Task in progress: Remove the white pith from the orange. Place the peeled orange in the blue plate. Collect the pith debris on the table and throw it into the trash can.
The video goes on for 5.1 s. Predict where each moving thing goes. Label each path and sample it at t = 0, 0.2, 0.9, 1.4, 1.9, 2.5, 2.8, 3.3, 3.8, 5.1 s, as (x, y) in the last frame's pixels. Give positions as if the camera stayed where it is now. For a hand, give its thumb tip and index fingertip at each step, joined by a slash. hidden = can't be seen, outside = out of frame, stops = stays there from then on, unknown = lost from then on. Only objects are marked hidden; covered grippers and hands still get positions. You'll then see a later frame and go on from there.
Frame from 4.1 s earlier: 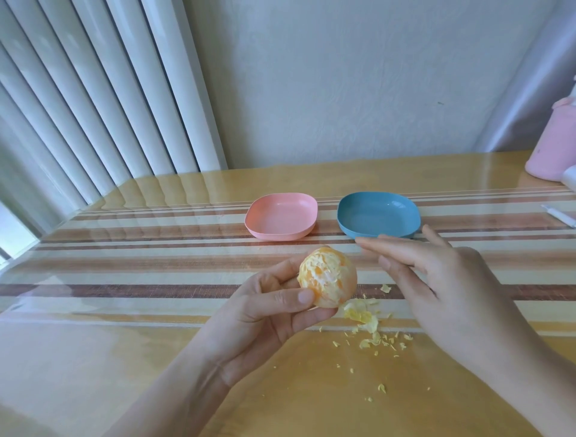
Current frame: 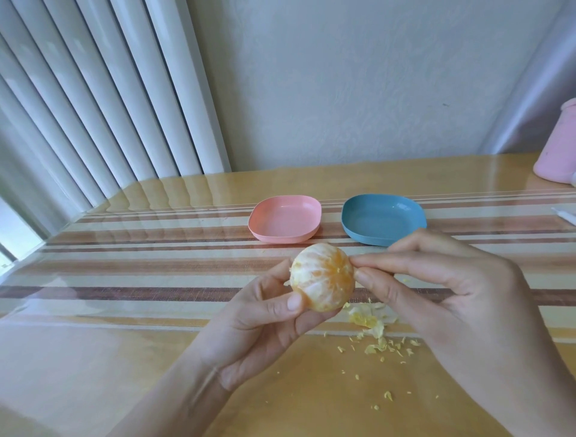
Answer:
peeled orange: hidden (328, 276) (338, 285) (327, 269) (330, 271) (330, 270) (318, 258) (378, 198) (392, 216) (390, 220)
pile of orange pith scraps: (373, 324) (373, 324) (373, 324) (373, 324) (373, 324) (373, 324) (373, 324) (373, 324) (373, 324) (375, 390)

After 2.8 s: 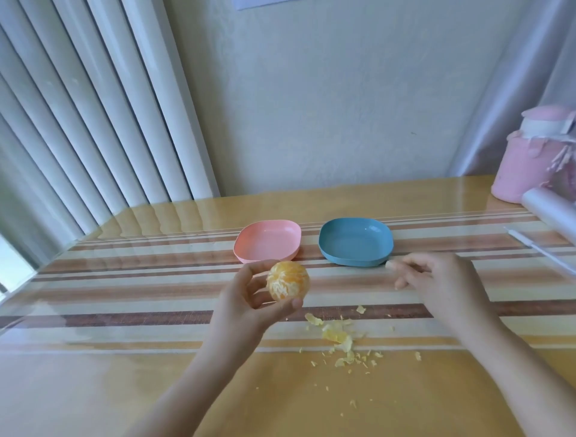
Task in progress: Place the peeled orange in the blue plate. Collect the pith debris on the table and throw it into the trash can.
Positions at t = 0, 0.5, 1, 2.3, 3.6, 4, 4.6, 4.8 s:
peeled orange: (288, 282) (341, 226) (360, 239) stops
pile of orange pith scraps: (340, 339) (340, 339) (340, 339) (345, 400) (353, 412) outside outside outside
left hand: (301, 309)/(282, 269) (353, 242)/(335, 215) (371, 247)/(352, 220) (299, 393)/(313, 354) outside/(314, 391) (293, 393)/(293, 342) (293, 416)/(309, 380) outside/(301, 375)
right hand: (389, 263)/(388, 276) (417, 260)/(414, 274) (437, 248)/(420, 264) (364, 331)/(358, 292) (344, 335)/(341, 300) (354, 363)/(327, 364) (387, 428)/(388, 418) outside/(428, 390)

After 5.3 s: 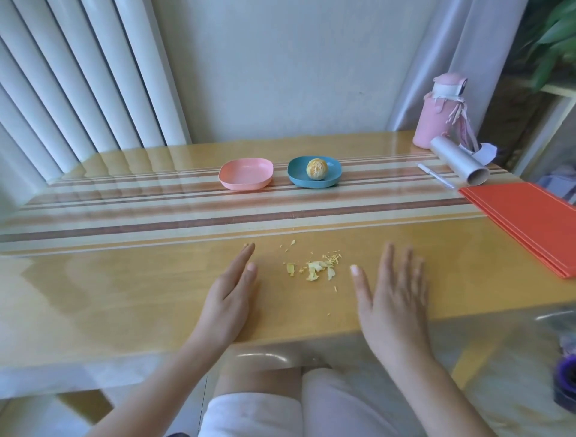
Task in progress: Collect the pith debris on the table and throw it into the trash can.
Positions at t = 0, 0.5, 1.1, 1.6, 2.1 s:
pile of orange pith scraps: (319, 268) (316, 267) (324, 273) (322, 275) (322, 280)
left hand: (251, 263)/(254, 242) (254, 284)/(280, 281) (332, 374)/(371, 397) unknown
right hand: (358, 265)/(393, 240) (299, 232)/(295, 214) (290, 241)/(282, 245) (296, 256)/(286, 258) (297, 272)/(282, 277)

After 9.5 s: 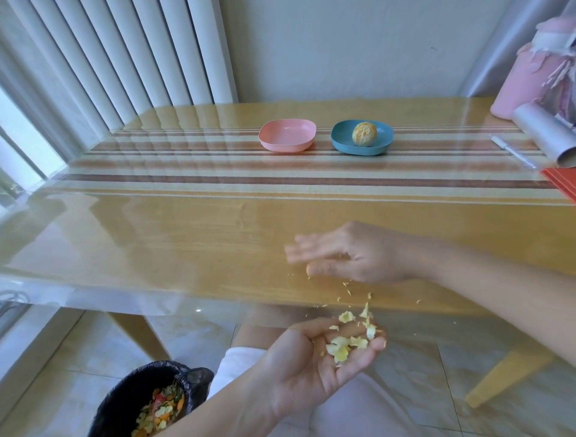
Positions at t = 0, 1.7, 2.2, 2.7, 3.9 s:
pile of orange pith scraps: (349, 339) hidden (350, 345) (351, 348) (384, 349)

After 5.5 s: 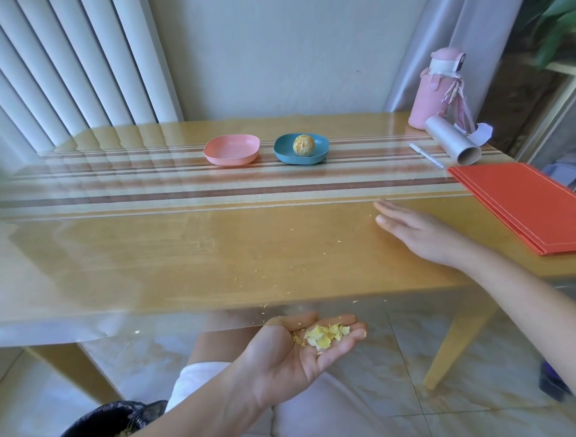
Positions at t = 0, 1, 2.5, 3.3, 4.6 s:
pile of orange pith scraps: (322, 336) (343, 340) (339, 338) (325, 346) (289, 347)
left hand: (323, 317)/(355, 325) (344, 324)/(381, 335) (341, 324)/(377, 334) (329, 332)/(364, 344) (294, 332)/(327, 337)
right hand: (375, 220)/(363, 204) (390, 284)/(387, 240) (379, 288)/(349, 304) (336, 261)/(309, 250) (276, 267)/(249, 261)

